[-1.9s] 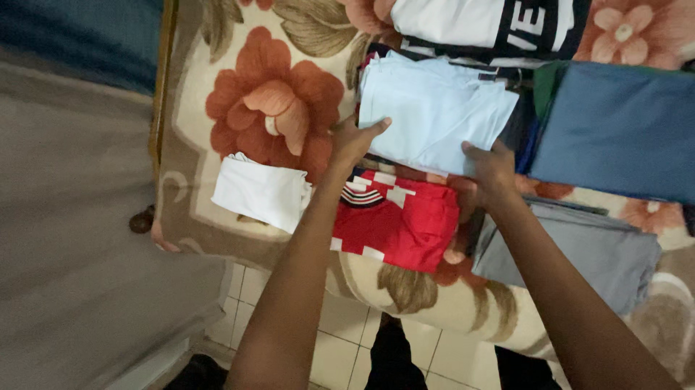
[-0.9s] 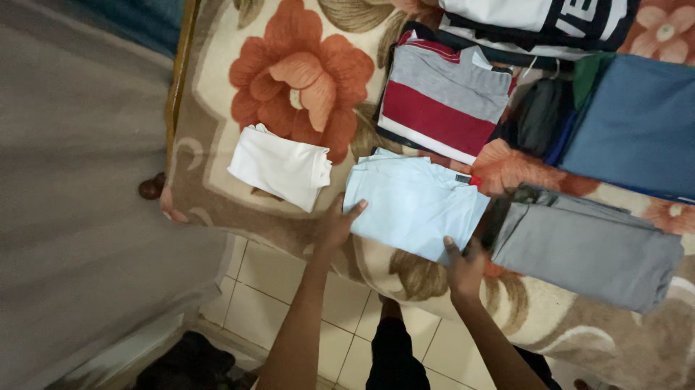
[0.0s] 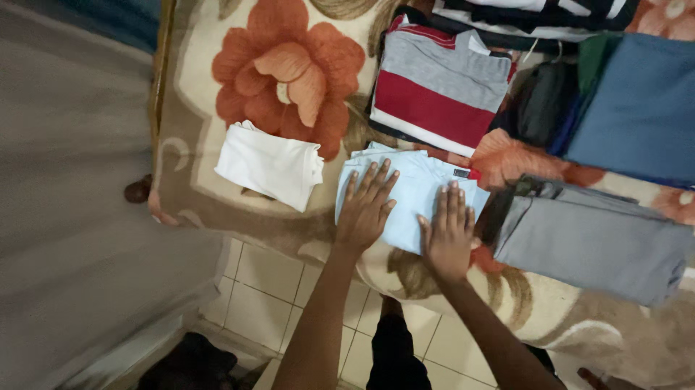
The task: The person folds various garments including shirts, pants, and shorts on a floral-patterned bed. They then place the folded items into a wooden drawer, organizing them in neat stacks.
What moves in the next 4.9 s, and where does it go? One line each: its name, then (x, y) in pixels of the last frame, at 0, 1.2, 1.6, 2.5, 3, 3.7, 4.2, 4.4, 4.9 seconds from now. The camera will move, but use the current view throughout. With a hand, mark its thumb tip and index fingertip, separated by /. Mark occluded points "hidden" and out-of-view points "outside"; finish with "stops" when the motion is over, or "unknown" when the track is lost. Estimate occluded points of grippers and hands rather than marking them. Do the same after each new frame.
blue and green folded garment stack: (638, 110) (638, 110) (640, 138) (669, 131) (561, 168) (404, 205) (410, 208) stops
left hand: (394, 201)/(397, 171) (575, 151)/(542, 115) (587, 130)/(529, 120) (643, 115)/(618, 101) (517, 162)/(487, 127) (362, 208)/(349, 179) (367, 207)/(342, 172) (372, 206)/(336, 172) (375, 203)/(345, 187)
right hand: (422, 216)/(446, 189) (682, 164)/outside outside outside (619, 203)/(626, 181) (429, 230)/(443, 217) (427, 233)/(444, 225) (423, 232)/(441, 232) (424, 226)/(435, 225)

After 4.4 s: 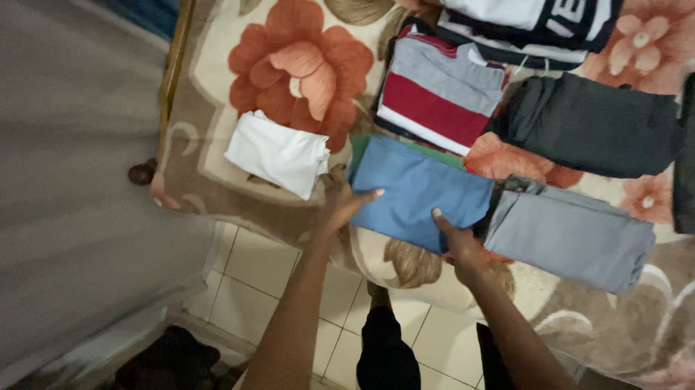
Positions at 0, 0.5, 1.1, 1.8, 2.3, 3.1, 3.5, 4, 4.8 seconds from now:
dark olive plaid folded pants: (685, 163) (685, 163) (685, 163) (685, 163) (685, 163) (685, 163) (626, 78) (637, 98) (694, 151)
left hand: (381, 194)/(340, 166) (383, 192)/(348, 181) (375, 191)/(343, 173) (408, 150)/(414, 116) (411, 151)/(413, 117) (692, 160)/(689, 110) (694, 113)/(640, 98) outside outside
right hand: (436, 214)/(449, 215) (435, 209)/(444, 208) (434, 212)/(452, 204) (429, 156)/(453, 125) (434, 155)/(452, 119) outside outside outside outside

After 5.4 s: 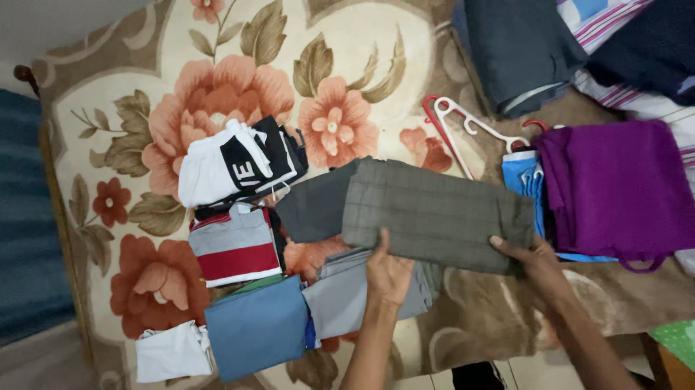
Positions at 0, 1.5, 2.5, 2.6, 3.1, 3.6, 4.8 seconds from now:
dark olive plaid folded pants: (437, 214) (350, 113) (354, 116) stops
left hand: (382, 232)/(394, 216) (292, 121)/(288, 118) (328, 141)/(290, 125) (320, 138)/(279, 140) (323, 151)/(295, 142) (339, 140)/(307, 115) (320, 125)/(303, 116)
right hand: (498, 239)/(498, 224) (395, 100)/(404, 93) (420, 140)/(437, 107) (424, 137)/(444, 103) (398, 124)/(414, 89) (382, 132)/(387, 98) (390, 124)/(395, 113)

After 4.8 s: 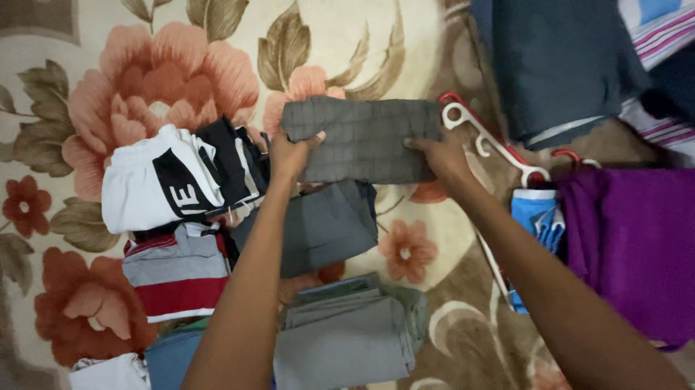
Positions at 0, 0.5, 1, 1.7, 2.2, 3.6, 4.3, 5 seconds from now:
dark olive plaid folded pants: (364, 140) (552, 305) (525, 374) (598, 371) stops
dark slate gray folded pants: (559, 67) (559, 67) (559, 67) (559, 67) (559, 67) (593, 7) (625, 186) (557, 360)
left hand: (322, 133)/(302, 119) (470, 276)/(420, 237) (457, 352)/(440, 332) (532, 358)/(507, 320) (515, 338)/(500, 298) (586, 33)/(556, 42) (632, 269)/(581, 212) (493, 346)/(472, 317)
right hand: (408, 141)/(415, 125) (576, 327)/(583, 309) (574, 364)/(582, 347) (563, 337)/(572, 300) (556, 328)/(571, 293) (647, 145)/(628, 142) outside/(674, 209) outside/(624, 356)

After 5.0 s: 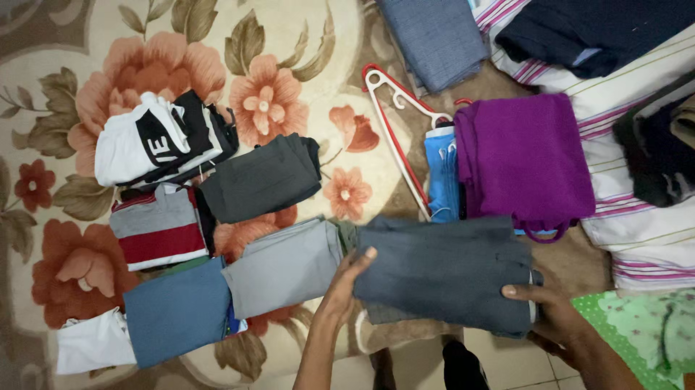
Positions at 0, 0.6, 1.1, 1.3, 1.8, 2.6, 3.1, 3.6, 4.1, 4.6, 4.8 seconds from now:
dark slate gray folded pants: (443, 273) (429, 278) (427, 274) stops
blue textured folded pants: (434, 39) (434, 39) (434, 39) (434, 39) (434, 39) (434, 39) (434, 39) (400, 10) (397, 58) (387, 149) (394, 191)
left hand: (373, 250)/(374, 245) (381, 272)/(360, 268) (373, 265)/(357, 269) (379, 267)/(354, 264) (416, 276)/(406, 242) (415, 247)/(393, 219) (410, 127)/(384, 108) (409, 116)/(392, 119) (378, 100)/(376, 108) (354, 211)/(347, 184) (353, 249)/(332, 208)
right hand: (507, 289)/(501, 269) (466, 269)/(487, 253) (453, 276)/(471, 246) (436, 276)/(438, 244) (436, 271)/(431, 240) (430, 261)/(435, 231) (459, 74)/(474, 65) (427, 59)/(435, 56) (403, 106)/(402, 113) (461, 156)/(419, 158) (471, 173)/(435, 167)

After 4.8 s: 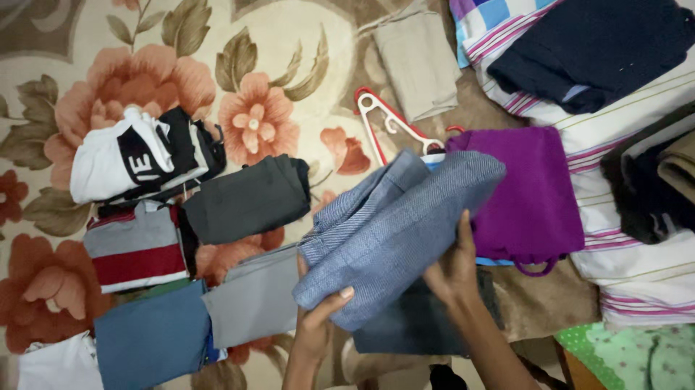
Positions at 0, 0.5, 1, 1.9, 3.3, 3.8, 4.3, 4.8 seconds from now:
blue textured folded pants: (391, 238) (436, 319) (417, 313) (419, 303) (407, 277) stops
left hand: (345, 292)/(324, 243) (377, 336)/(361, 284) (368, 329)/(350, 310) (364, 283)/(363, 285) (392, 288)/(361, 270) (400, 275)/(389, 242) (400, 276)/(390, 241) (394, 277)/(384, 244)
right hand: (467, 214)/(430, 202) (517, 314)/(499, 304) (468, 321)/(468, 289) (467, 289)/(468, 300) (420, 275)/(434, 241) (413, 266)/(420, 235) (417, 268)/(422, 237) (411, 270)/(418, 238)

